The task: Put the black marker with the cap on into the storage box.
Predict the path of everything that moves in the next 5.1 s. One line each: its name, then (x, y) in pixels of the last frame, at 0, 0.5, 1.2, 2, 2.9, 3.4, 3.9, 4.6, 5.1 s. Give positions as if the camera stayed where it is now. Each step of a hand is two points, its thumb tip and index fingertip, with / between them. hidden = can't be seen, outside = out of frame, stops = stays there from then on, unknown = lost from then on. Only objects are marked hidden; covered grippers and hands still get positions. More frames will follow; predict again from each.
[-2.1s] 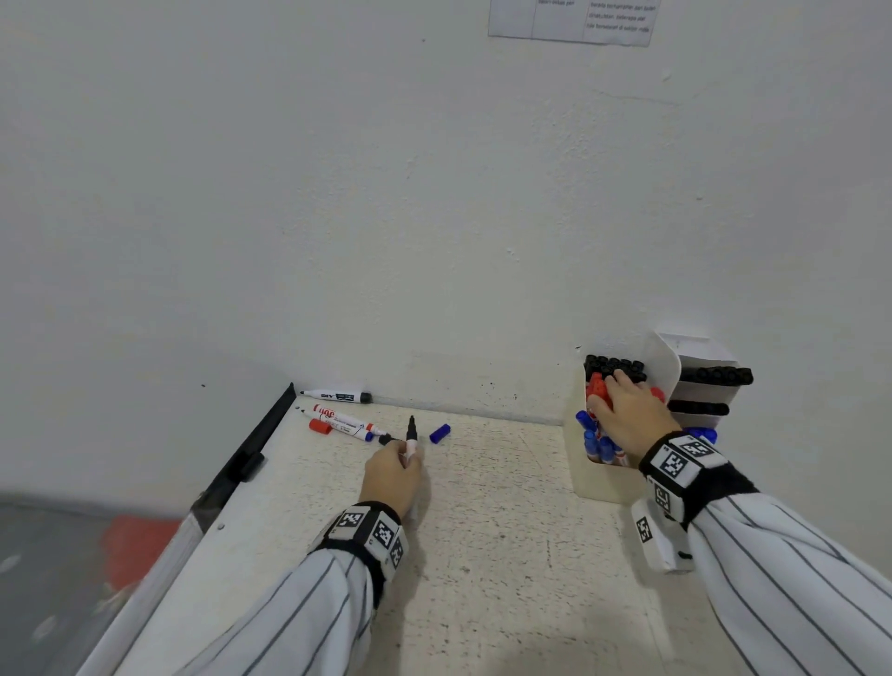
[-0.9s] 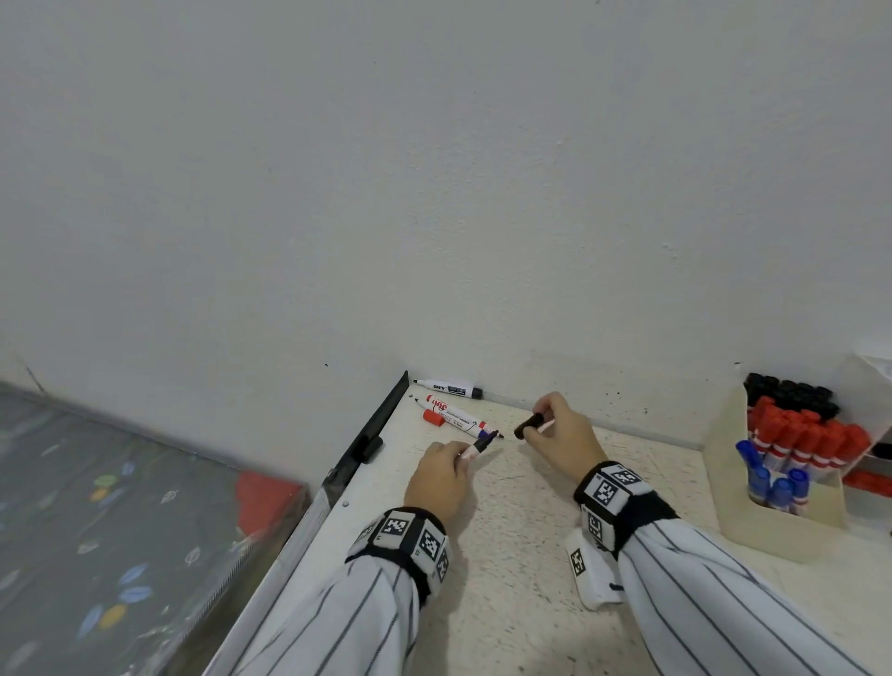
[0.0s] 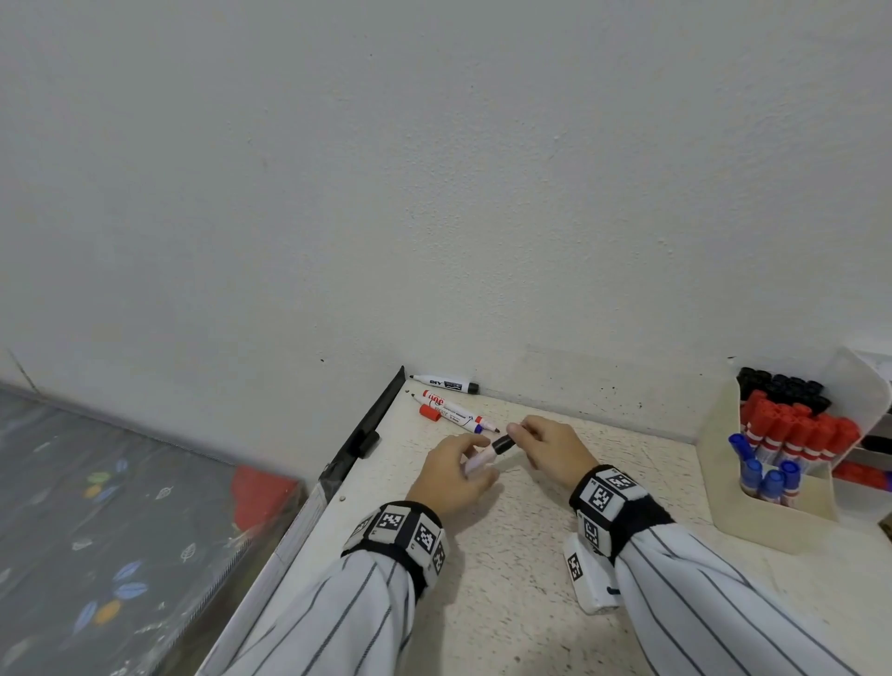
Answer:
slim black marker: (486, 456) (496, 462) (648, 417) outside (887, 449) hidden hidden hidden hidden
slim black marker cap: (503, 445) (509, 455) (686, 382) outside hidden hidden hidden hidden hidden
blue marker: (454, 417) (454, 417) (443, 409) (479, 426) (476, 435) (481, 428) (459, 435) (450, 440) (489, 456)
blue marker cap: (555, 435) (555, 435) (555, 435) (555, 435) (555, 435) (555, 435) (555, 435) (557, 446) (537, 423)
left hand: (495, 461)/(494, 444) (497, 467)/(504, 480) (497, 439)/(483, 414) (498, 448)/(484, 463) (483, 455)/(468, 456) (485, 451)/(472, 453) (462, 458)/(449, 440) (438, 462)/(444, 446) (464, 472)/(483, 457)
right hand: (507, 423)/(518, 449) (513, 442)/(516, 457) (683, 374)/(681, 380) outside (891, 466)/(889, 444) outside (760, 397)/(738, 392) (565, 450)/(553, 432) (534, 428)/(532, 420)

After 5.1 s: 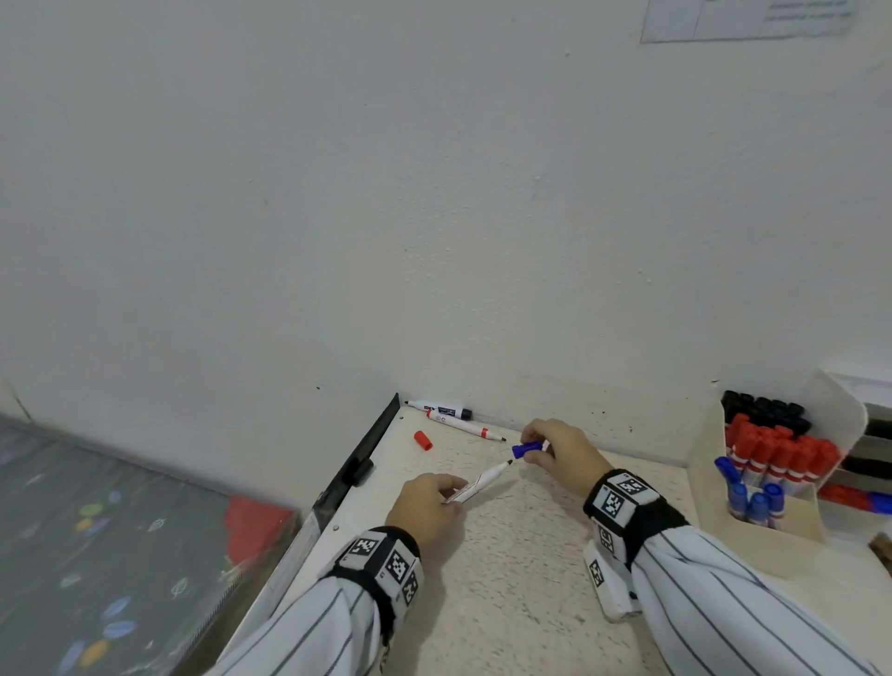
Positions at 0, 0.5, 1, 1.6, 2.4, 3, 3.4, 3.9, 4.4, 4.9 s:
blue marker: (481, 482) (503, 482) (531, 469) (817, 457) hidden hidden hidden hidden hidden hidden
blue marker cap: (527, 449) (538, 467) (559, 458) (836, 411) hidden hidden hidden hidden hidden hidden
red marker: (464, 425) (464, 425) (464, 425) (464, 425) (464, 425) (455, 420) (480, 442) (500, 411) (516, 462) (512, 493)
red marker cap: (422, 440) (422, 440) (422, 440) (420, 435) (451, 467) (416, 464) (432, 469) (444, 462) (477, 471) (497, 491)
left hand: (456, 499)/(475, 484) (507, 481)/(508, 470) (518, 448)/(531, 476) (456, 459)/(445, 455) (453, 461)/(444, 467) (423, 459)/(420, 464) (437, 466)/(428, 456) (451, 464)/(445, 460) (488, 474)/(487, 462) (488, 456)/(496, 501)
right hand: (524, 454)/(523, 446) (532, 439)/(554, 476) (557, 437)/(569, 466) (814, 407)/(808, 415) (750, 433)/(735, 436) (492, 447)/(476, 424) (494, 462)/(496, 450) (516, 403)/(517, 396) (515, 462)/(506, 450) (509, 475)/(512, 494)

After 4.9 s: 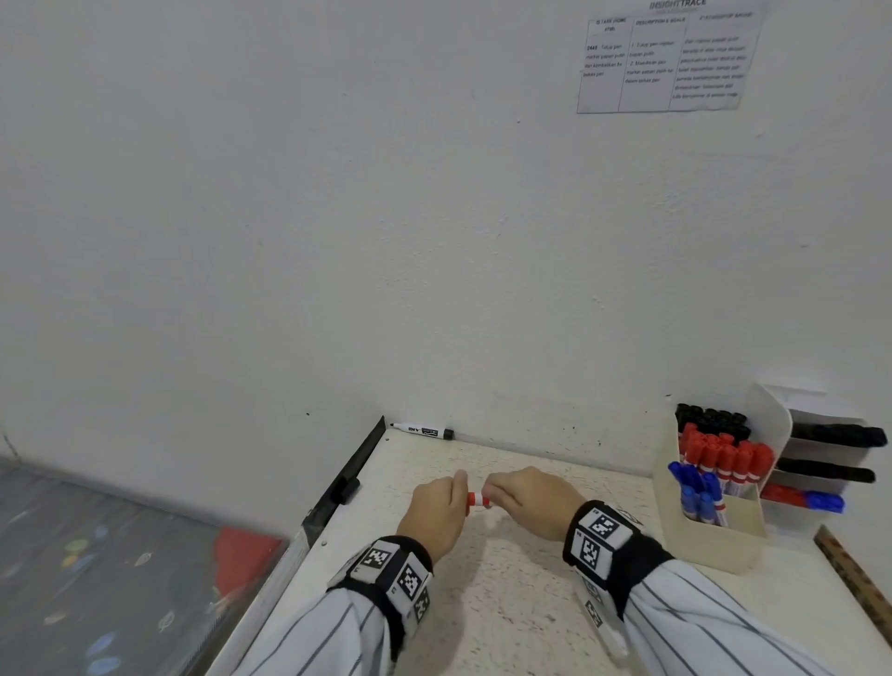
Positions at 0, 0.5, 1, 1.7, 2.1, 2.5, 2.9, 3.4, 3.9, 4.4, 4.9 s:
red marker: (484, 499) (483, 495) (519, 463) (756, 413) (786, 423) (796, 444) (776, 460) (706, 420) (754, 411) (732, 460) (725, 448)
red marker cap: (471, 499) (488, 473) (503, 449) (792, 387) (825, 394) (840, 408) (808, 423) (729, 392) (749, 396) (732, 449) (727, 436)
thick black marker cap: (348, 491) (348, 491) (348, 491) (424, 488) (470, 486) (505, 488) (504, 493) stops
left hand: (463, 467)/(470, 508) (448, 482)/(429, 449) (422, 467)/(412, 473) (374, 489)/(371, 485) (481, 494)/(468, 469) (515, 492)/(498, 469) (515, 496)/(497, 475) (519, 501)/(501, 478) stops
right hand: (482, 484)/(486, 502) (481, 479)/(496, 496) (506, 460)/(507, 469) (772, 392)/(772, 379) (803, 398)/(801, 386) (814, 408)/(816, 396) (779, 430)/(782, 424) (714, 392)/(711, 384) (740, 409)/(731, 393) (710, 460)/(709, 430) (712, 454)/(702, 432)

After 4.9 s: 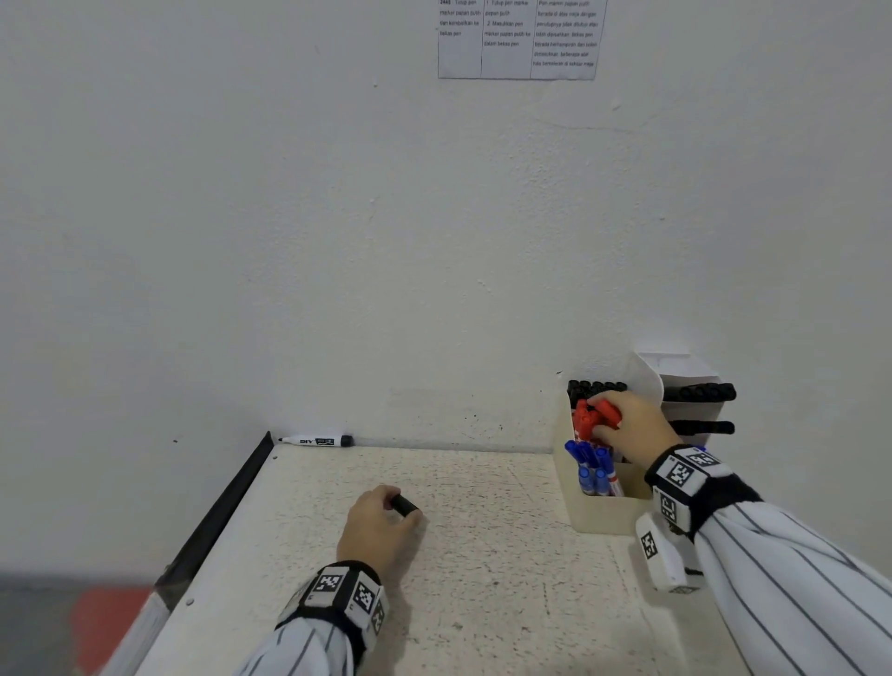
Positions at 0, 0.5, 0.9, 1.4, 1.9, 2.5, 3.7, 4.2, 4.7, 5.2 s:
red marker: (609, 420) (623, 393) (615, 401) (640, 395) (620, 404) (613, 424) (613, 424) (613, 426) stops
red marker cap: (608, 411) (643, 346) (627, 371) (647, 343) (637, 374) (621, 397) (614, 409) (618, 411) stops
thick black marker cap: (403, 506) (408, 507) (412, 507) (412, 508) (423, 493) (428, 497) stops
left hand: (416, 508)/(400, 486) (421, 506)/(402, 485) (425, 508)/(406, 485) (424, 508)/(406, 486) (435, 496)/(417, 472) (440, 499)/(419, 476) (444, 501)/(426, 478) stops
right hand: (599, 427)/(589, 406) (628, 346)/(630, 341) (615, 375)/(620, 358) (642, 348)/(642, 335) (633, 374)/(635, 368) (614, 402)/(618, 391) (603, 406)/(616, 410) (609, 409)/(614, 411) (613, 422)/(610, 406) (616, 421)/(610, 406)

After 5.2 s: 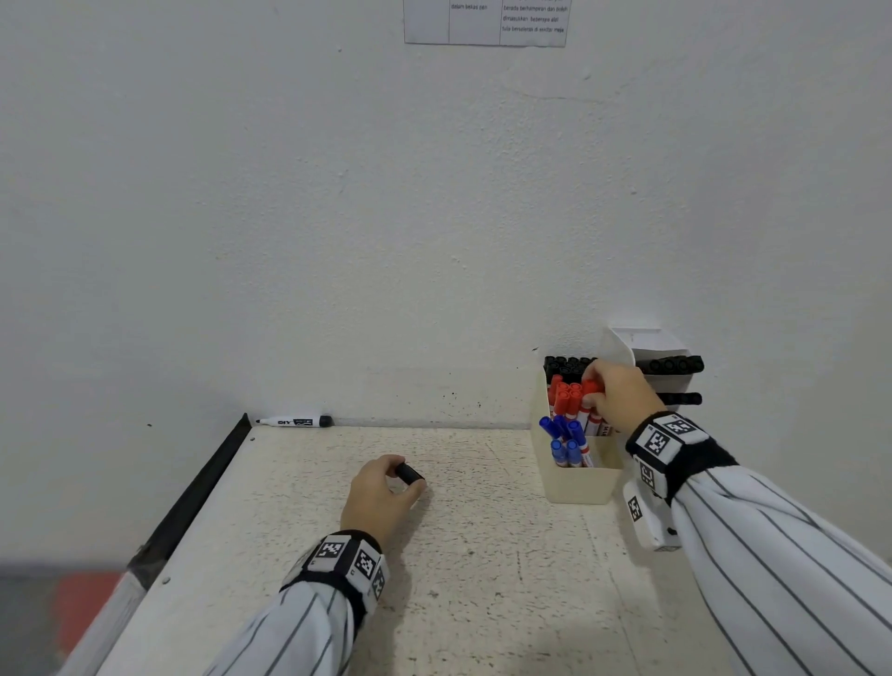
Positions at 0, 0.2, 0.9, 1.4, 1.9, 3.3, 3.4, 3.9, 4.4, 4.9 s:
red marker: (591, 403) (590, 402) (614, 349) (644, 362) (619, 360) (573, 398) hidden hidden hidden hidden
red marker cap: (592, 387) (592, 385) (642, 305) (662, 315) (640, 329) hidden hidden hidden hidden hidden
thick black whiteboard marker: (295, 421) (295, 421) (295, 421) (295, 421) (295, 421) (295, 421) (295, 421) (295, 421) (288, 421) (303, 442)
thick black marker cap: (408, 475) (409, 475) (411, 476) (414, 477) (413, 478) (405, 476) (402, 475) (293, 487) (258, 481) (275, 493)
left hand: (421, 476)/(405, 456) (421, 476)/(405, 456) (424, 477)/(406, 456) (426, 480)/(409, 457) (426, 479)/(408, 458) (418, 480)/(402, 456) (412, 480)/(398, 454) (295, 490)/(300, 477) (250, 484)/(266, 459) (265, 495)/(285, 469)
right hand: (588, 395)/(583, 380) (600, 389)/(587, 386) (635, 304)/(637, 293) (656, 319)/(655, 304) (637, 327)/(633, 320) (573, 375)/(562, 369) (562, 387)/(552, 379) (405, 386)/(392, 384) (303, 438)/(308, 410) (334, 453)/(327, 437)

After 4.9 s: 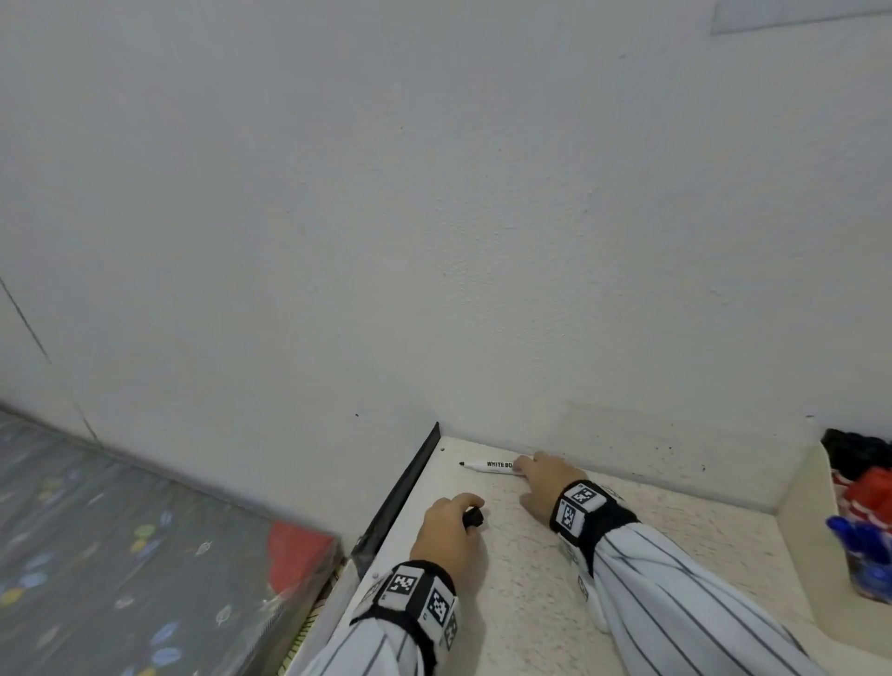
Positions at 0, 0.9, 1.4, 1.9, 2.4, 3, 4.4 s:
thick black whiteboard marker: (496, 467) (587, 550) (706, 621) (750, 651) outside (704, 616) (844, 650)
thick black marker cap: (472, 517) (537, 548) (637, 602) (678, 625) (720, 577) (751, 581) (871, 633)
left hand: (464, 517)/(482, 493) (541, 560)/(550, 529) (642, 614)/(652, 588) (692, 640)/(687, 598) (694, 596)/(711, 591) (675, 619)/(691, 603) (845, 636)/outside
right hand: (527, 487)/(518, 466) (581, 553)/(570, 538) (694, 616)/(670, 587) (738, 644)/(709, 605) (698, 622)/(696, 535) (758, 596)/(744, 565) (857, 571)/outside

